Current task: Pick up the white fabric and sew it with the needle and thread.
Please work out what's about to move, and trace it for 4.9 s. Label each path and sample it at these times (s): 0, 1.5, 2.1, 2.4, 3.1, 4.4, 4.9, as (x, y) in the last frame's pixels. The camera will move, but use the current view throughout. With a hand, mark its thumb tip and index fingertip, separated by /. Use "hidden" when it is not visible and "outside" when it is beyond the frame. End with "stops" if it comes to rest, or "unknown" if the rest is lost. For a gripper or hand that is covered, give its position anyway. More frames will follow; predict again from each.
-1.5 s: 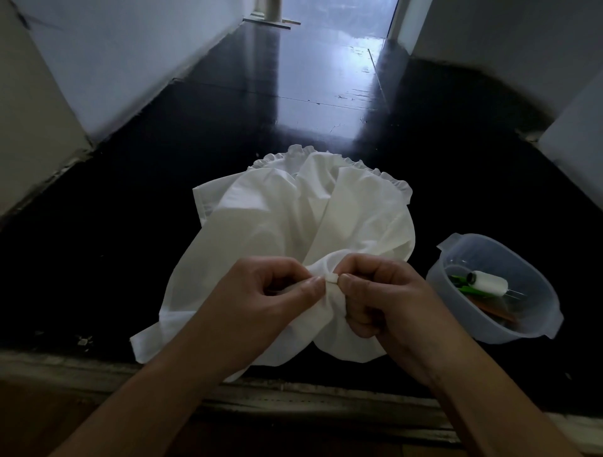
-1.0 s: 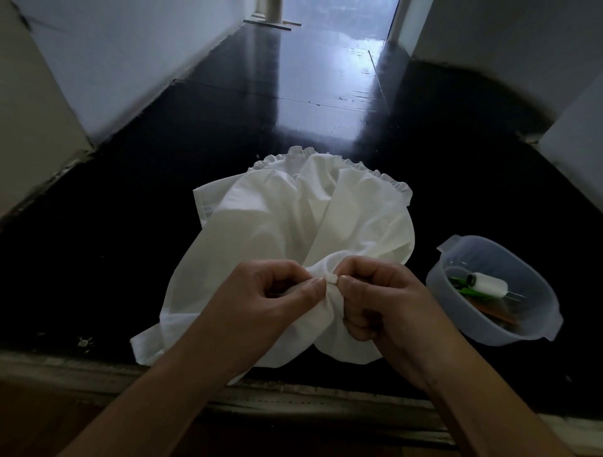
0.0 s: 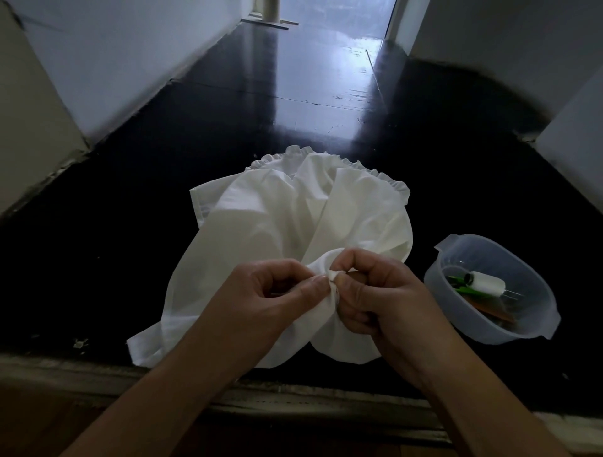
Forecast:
threaded sewing needle: hidden (326, 270) (320, 267) (322, 273) hidden (398, 223) hidden
left hand: (328, 278)/(328, 293) (323, 273)/(327, 276) (320, 275)/(325, 275) (317, 277)/(326, 281) (323, 291)/(323, 295) (315, 283)/(315, 297) (329, 286)/(336, 289)
right hand: (334, 284)/(336, 292) (345, 278)/(342, 285) (341, 275)/(341, 279) (338, 284)/(343, 290) (319, 290)/(312, 282) (392, 233)/(398, 242) (345, 282)/(345, 289)

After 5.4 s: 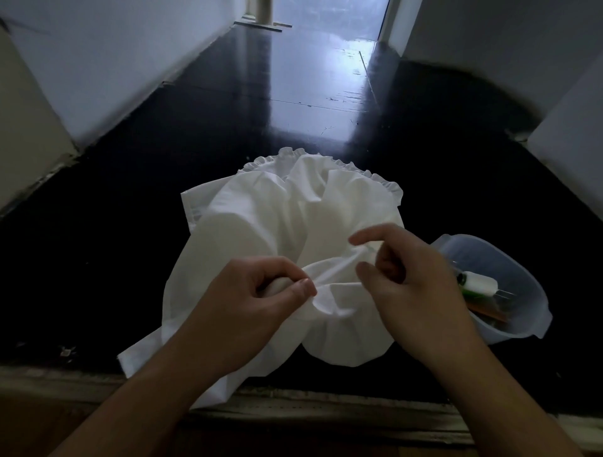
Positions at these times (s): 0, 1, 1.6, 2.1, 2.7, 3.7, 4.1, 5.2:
threaded sewing needle: hidden hidden (361, 266) (347, 282) (375, 271) (346, 271) (350, 269) (361, 262)
left hand: (312, 284)/(316, 295) (315, 287)/(318, 297) (308, 286)/(311, 298) (311, 290)/(315, 301) (308, 286)/(313, 299) (306, 297)/(310, 263) (307, 294)/(304, 282) (277, 284)/(270, 296)
right hand: (360, 265)/(351, 245) (310, 292)/(311, 297) (360, 277)/(358, 281) (330, 287)/(336, 301) (372, 281)/(377, 293) (319, 275)/(305, 264) (319, 278)/(324, 294) (316, 286)/(326, 300)

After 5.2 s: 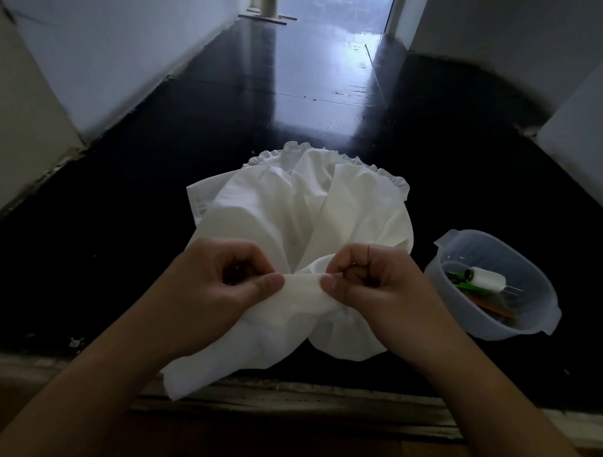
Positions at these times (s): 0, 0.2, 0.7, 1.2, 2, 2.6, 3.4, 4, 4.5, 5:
threaded sewing needle: (368, 256) (358, 262) hidden hidden (319, 279) (321, 281) (327, 278) (317, 284) hidden hidden
left hand: (284, 277)/(277, 289) (323, 296)/(317, 297) (308, 282)/(315, 299) (300, 275)/(314, 289) (301, 275)/(317, 288) (303, 279)/(316, 290) (304, 281)/(310, 299) (307, 280)/(309, 302) (311, 283)/(311, 305) (305, 284)/(312, 296)
right hand: (323, 279)/(333, 294) (313, 290)/(323, 302) (327, 276)/(327, 276) (342, 262)/(349, 269) (328, 280)/(339, 298) (326, 280)/(338, 290) (328, 278)/(330, 294) (324, 279)/(331, 291) (320, 281)/(327, 289) (325, 284)/(329, 301)

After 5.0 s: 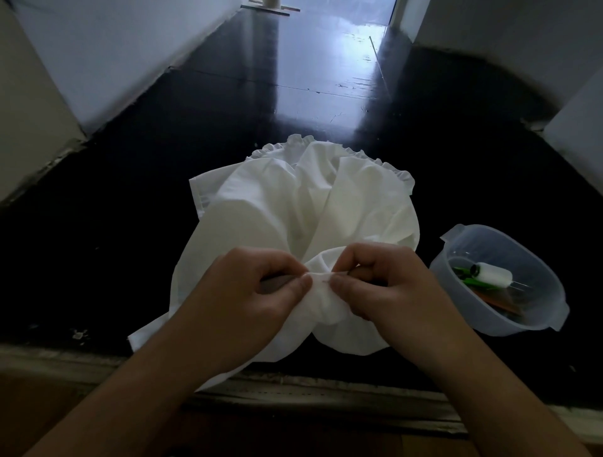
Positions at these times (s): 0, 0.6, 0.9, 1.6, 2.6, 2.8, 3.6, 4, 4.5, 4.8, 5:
threaded sewing needle: hidden hidden hidden hidden (298, 262) (304, 264) (418, 203) (401, 220) (385, 236) hidden hidden
left hand: (311, 277)/(318, 290) (314, 276)/(318, 294) (317, 276)/(317, 294) (318, 274)/(329, 279) (312, 263)/(324, 276) (315, 271)/(323, 279) (299, 272)/(294, 286) (307, 272)/(313, 262) (326, 277)/(326, 285) (322, 275)/(320, 286) (326, 282)/(324, 289)
right hand: (331, 277)/(335, 295) (339, 286)/(338, 293) (337, 286)/(340, 288) (315, 272)/(317, 260) (329, 269)/(326, 265) (319, 273)/(310, 257) (393, 218)/(391, 227) (341, 284)/(342, 267) (370, 248)/(376, 254) (362, 260)/(353, 237) (322, 281)/(318, 284)

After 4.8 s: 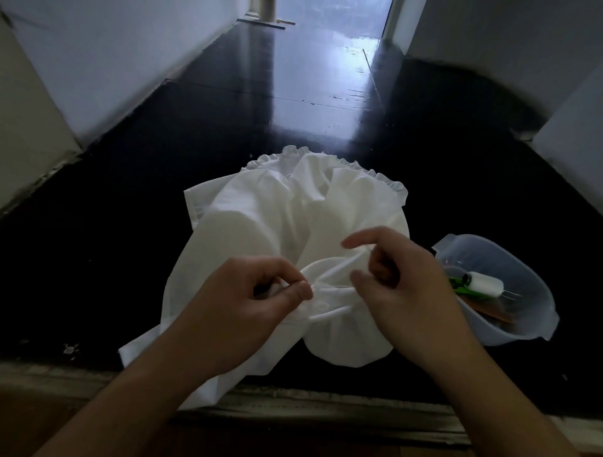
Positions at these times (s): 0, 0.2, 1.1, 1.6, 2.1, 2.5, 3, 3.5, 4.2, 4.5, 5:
threaded sewing needle: hidden hidden hidden (344, 273) (361, 265) (375, 259) hidden hidden hidden (318, 279) (314, 283)
left hand: (313, 287)/(312, 298) (317, 295)/(316, 302) (310, 290)/(310, 301) (307, 288)/(309, 302) (302, 284)/(303, 296) (300, 283)/(307, 291) (300, 293)/(313, 253) (298, 282)/(298, 296) (294, 275)/(300, 285) (294, 278)/(307, 284) (295, 280)/(307, 286)
right hand: (354, 272)/(344, 249) (314, 293)/(310, 297) (344, 275)/(348, 289) (331, 288)/(316, 259) (346, 279)/(351, 294) (359, 266)/(355, 261) (301, 293)/(296, 288) (322, 280)/(319, 288) (341, 264)/(336, 272) (323, 281)/(328, 295) (321, 285)/(327, 298)

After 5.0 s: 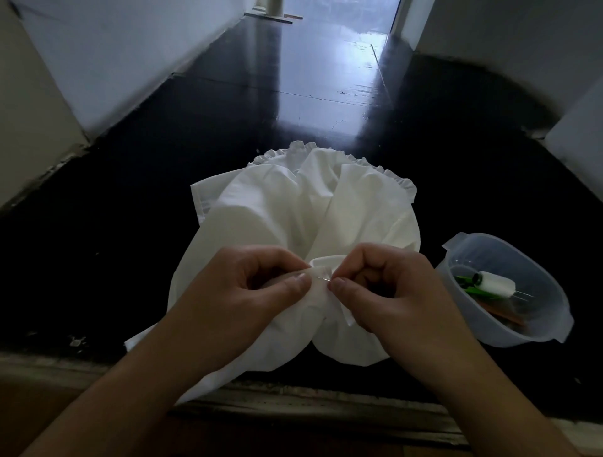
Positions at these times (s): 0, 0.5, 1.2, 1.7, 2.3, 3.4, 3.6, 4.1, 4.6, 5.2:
threaded sewing needle: (324, 280) hidden hidden hidden hidden hidden hidden hidden (324, 280) (306, 280)
left hand: (305, 276)/(317, 283) (310, 286)/(320, 293) (314, 287)/(315, 298) (314, 287)/(314, 299) (311, 285)/(312, 299) (315, 302)/(313, 304) (318, 304)/(317, 307) (319, 300)/(320, 306) (309, 282)/(316, 292) (313, 283)/(323, 293)
right hand: (332, 282)/(338, 296) (334, 287)/(325, 293) (328, 289)/(334, 301) (322, 288)/(329, 307) (331, 294)/(338, 306) (326, 310)/(332, 319) (324, 313)/(330, 317) (318, 305)/(323, 295) (340, 283)/(337, 283) (329, 284)/(330, 296)

